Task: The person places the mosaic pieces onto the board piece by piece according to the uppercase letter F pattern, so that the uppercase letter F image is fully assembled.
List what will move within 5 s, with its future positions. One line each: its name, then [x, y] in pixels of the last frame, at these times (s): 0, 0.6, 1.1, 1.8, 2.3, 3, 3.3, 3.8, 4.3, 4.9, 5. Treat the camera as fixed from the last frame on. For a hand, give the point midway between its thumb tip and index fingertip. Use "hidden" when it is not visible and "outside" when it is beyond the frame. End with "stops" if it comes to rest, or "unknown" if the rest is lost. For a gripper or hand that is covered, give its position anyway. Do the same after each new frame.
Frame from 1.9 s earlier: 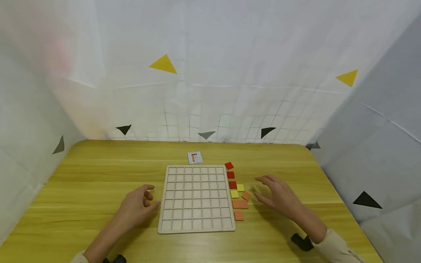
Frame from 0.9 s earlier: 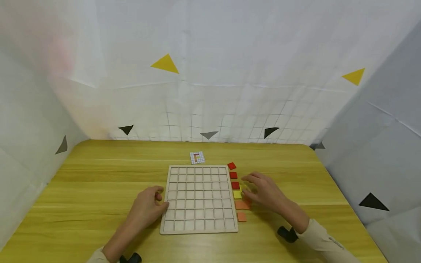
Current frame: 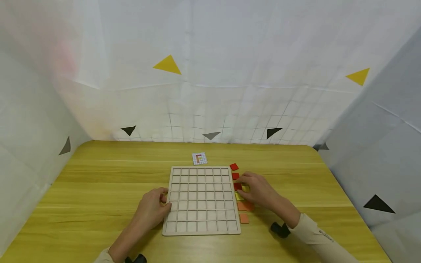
red square tile: [238, 186] [238, 186] [238, 186] [238, 185] [234, 183] [229, 182] [226, 181] [221, 181] [214, 180] [209, 180] [208, 180]
right hand: [240, 187] [238, 187] [239, 187] [239, 187] [236, 185] [230, 184] [227, 183] [222, 183] [216, 183] [211, 182] [210, 182]

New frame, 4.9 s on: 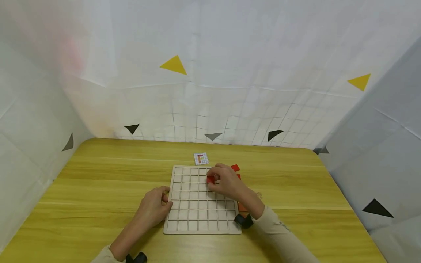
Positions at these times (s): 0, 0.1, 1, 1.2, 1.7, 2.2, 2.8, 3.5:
red square tile: [210, 180] [210, 179] [202, 178] [200, 178] [196, 177] stops
right hand: [212, 181] [212, 181] [204, 180] [202, 180] [199, 179] [197, 179] [197, 180] [201, 181]

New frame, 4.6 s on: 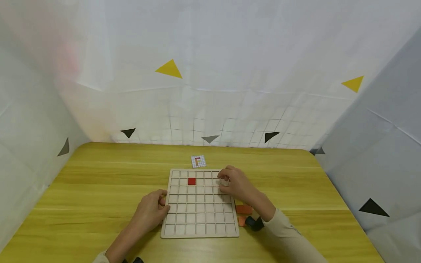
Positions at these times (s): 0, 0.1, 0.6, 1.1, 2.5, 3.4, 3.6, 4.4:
red square tile: hidden hidden [234, 180] [235, 180] [236, 179] [233, 178] [231, 178] [223, 177]
right hand: [223, 182] [227, 182] [236, 183] [237, 183] [239, 181] [235, 180] [233, 180] [225, 179]

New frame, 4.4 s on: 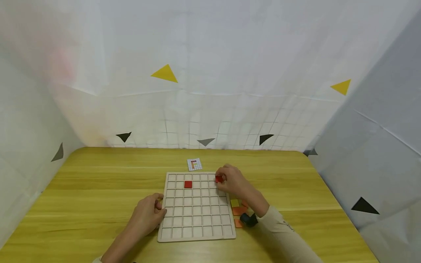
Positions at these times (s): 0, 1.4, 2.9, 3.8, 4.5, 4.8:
red square tile: [219, 179] [205, 181] [197, 183] stops
right hand: [221, 181] [208, 182] [200, 185] [200, 185] [210, 180] [216, 179]

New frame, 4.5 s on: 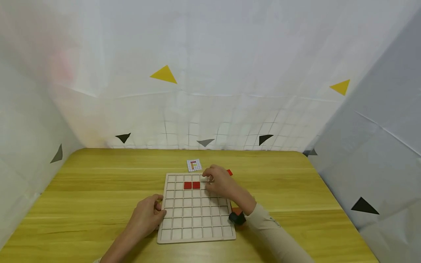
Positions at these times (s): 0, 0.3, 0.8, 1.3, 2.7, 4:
red square tile: [230, 172] [229, 173] [229, 173] [228, 173] [230, 174] [220, 176]
right hand: [209, 181] [216, 180] [226, 178] [230, 174] [232, 176] [222, 177]

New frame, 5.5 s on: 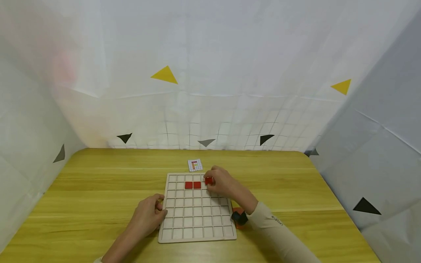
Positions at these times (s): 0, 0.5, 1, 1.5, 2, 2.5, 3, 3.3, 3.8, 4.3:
right hand: [211, 183] [208, 185] [207, 186] [207, 186] [212, 182] [216, 182] [222, 183] [227, 184] [235, 187] [241, 190]

